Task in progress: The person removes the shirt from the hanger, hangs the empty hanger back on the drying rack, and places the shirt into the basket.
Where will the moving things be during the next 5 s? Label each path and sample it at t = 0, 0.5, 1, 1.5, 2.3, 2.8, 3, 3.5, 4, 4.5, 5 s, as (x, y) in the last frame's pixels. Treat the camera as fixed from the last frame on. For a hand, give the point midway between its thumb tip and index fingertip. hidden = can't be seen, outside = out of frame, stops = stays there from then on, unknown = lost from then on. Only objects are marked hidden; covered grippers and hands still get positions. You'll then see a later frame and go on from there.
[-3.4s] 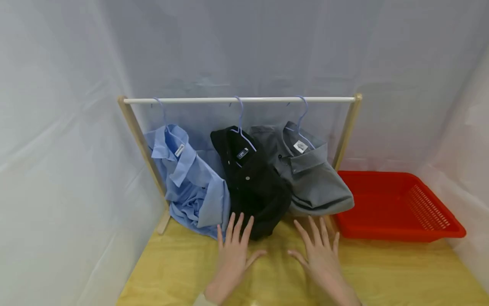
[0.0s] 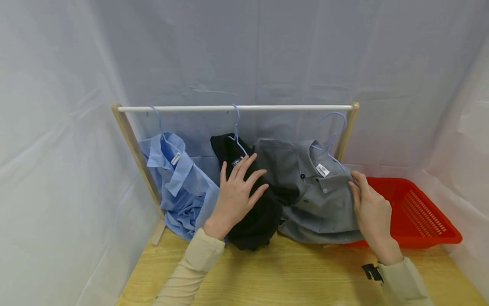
gray button-up shirt: (317, 196) (317, 204) (318, 215) (321, 221) (330, 229) (332, 230) (332, 230) (328, 228) (324, 228) (318, 231) (313, 235)
light blue wire hanger: (323, 159) (328, 175) (328, 190) (331, 199) (339, 205) (338, 206) (338, 206) (336, 206) (332, 208) (324, 215) (313, 215)
left hand: (259, 178) (257, 180) (256, 180) (254, 179) (276, 186) (309, 195) (306, 195) (279, 191) (273, 198) (265, 219) (255, 225)
right hand: (341, 179) (346, 195) (349, 206) (352, 213) (363, 220) (363, 220) (363, 221) (363, 219) (359, 218) (355, 225) (357, 229)

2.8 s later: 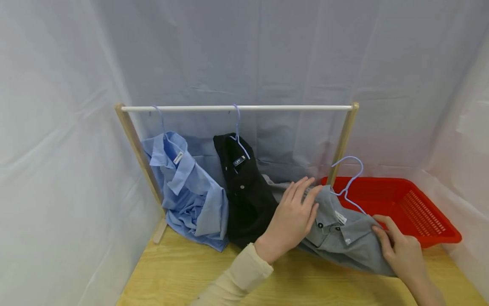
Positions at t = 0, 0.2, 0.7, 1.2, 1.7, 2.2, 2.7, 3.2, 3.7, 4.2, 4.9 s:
gray button-up shirt: (332, 229) (331, 228) (328, 227) (324, 227) (318, 230) (313, 233) (309, 243) (309, 245) (308, 247) stops
light blue wire hanger: (338, 205) (338, 205) (336, 205) (332, 207) (324, 213) (313, 214) (305, 222) (308, 223) (306, 224) (301, 224) (295, 227)
left hand: (309, 194) (307, 194) (280, 190) (273, 197) (266, 217) (256, 223) (245, 233) (237, 238) (239, 240) (249, 236) (265, 224)
right hand: (362, 219) (362, 219) (363, 218) (359, 217) (354, 224) (357, 228) (354, 235) (357, 238) (354, 237) (348, 235) (343, 233)

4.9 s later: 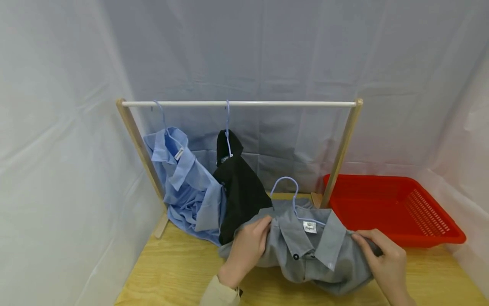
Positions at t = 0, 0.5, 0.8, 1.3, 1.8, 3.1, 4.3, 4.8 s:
light blue wire hanger: (295, 224) (290, 222) (290, 221) (290, 228) (288, 226) (287, 221) (285, 221) (279, 219)
right hand: (344, 232) (357, 223) (341, 222) (334, 221) (342, 218) (343, 221) (357, 226) (351, 218)

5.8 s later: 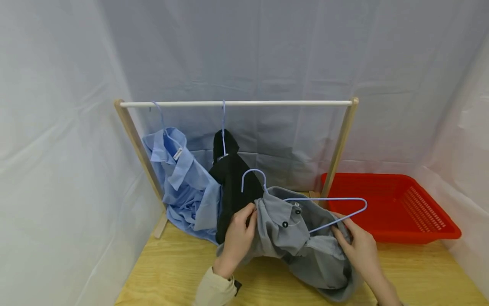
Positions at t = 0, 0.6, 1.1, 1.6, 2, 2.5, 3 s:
light blue wire hanger: (270, 210) (267, 213) (271, 215) (279, 221) (297, 216) (326, 213) (366, 200)
left hand: (252, 211) (248, 213) (253, 214) (260, 218) (258, 216) (253, 219) (242, 215)
right hand: (323, 219) (352, 208) (323, 211) (307, 216) (323, 210) (351, 206) (396, 202)

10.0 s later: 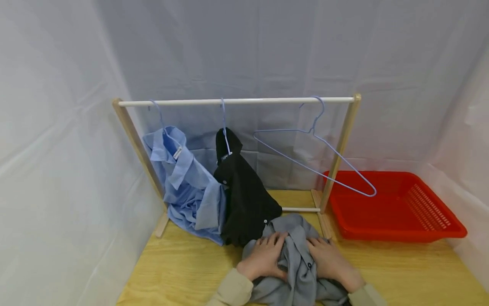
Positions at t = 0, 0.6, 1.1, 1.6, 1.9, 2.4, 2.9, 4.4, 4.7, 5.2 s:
gray button-up shirt: (295, 262) (294, 263) (304, 243) (336, 226) (357, 221) (379, 210) (375, 215) (379, 218) (383, 219) (383, 219)
left hand: (281, 254) (278, 248) (284, 221) (311, 208) (333, 206) (346, 204) (341, 218) (345, 225) (341, 224) (314, 212)
right hand: (294, 253) (298, 248) (311, 225) (347, 206) (368, 200) (390, 185) (373, 207) unknown

